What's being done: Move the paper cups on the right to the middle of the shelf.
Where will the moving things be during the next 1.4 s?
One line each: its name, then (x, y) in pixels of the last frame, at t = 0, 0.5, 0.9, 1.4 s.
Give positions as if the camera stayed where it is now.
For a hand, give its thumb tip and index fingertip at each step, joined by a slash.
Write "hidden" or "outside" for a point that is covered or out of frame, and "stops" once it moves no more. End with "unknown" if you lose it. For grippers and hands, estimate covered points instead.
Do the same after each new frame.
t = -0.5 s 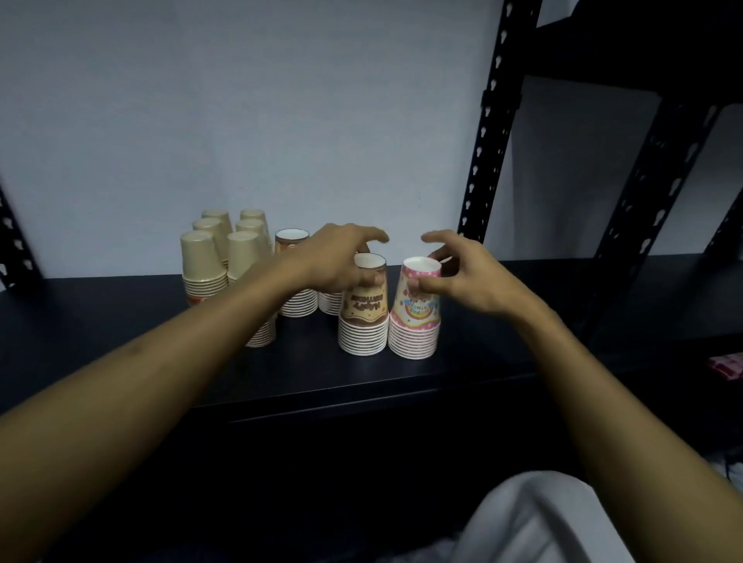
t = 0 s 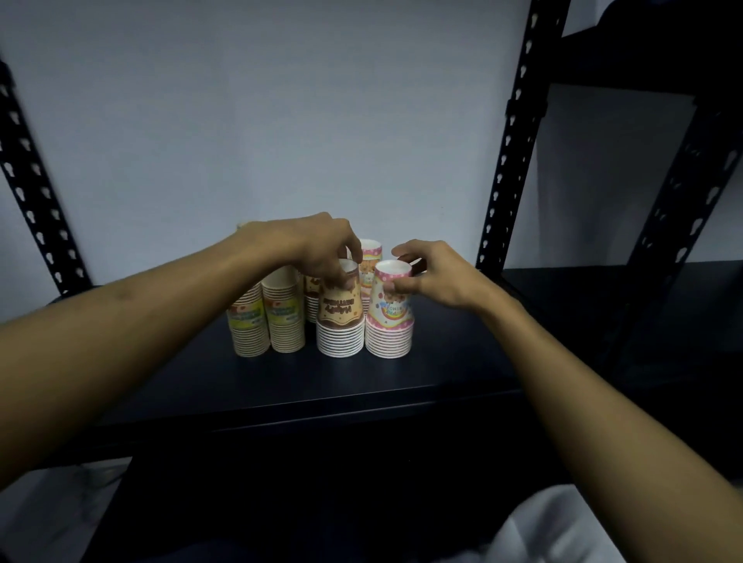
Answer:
stack of pink patterned paper cups: (390, 310) (375, 303) stops
left hand: (355, 284)/(361, 259) (341, 280)/(347, 255) stops
right hand: (389, 288)/(393, 258) (378, 283)/(377, 252) stops

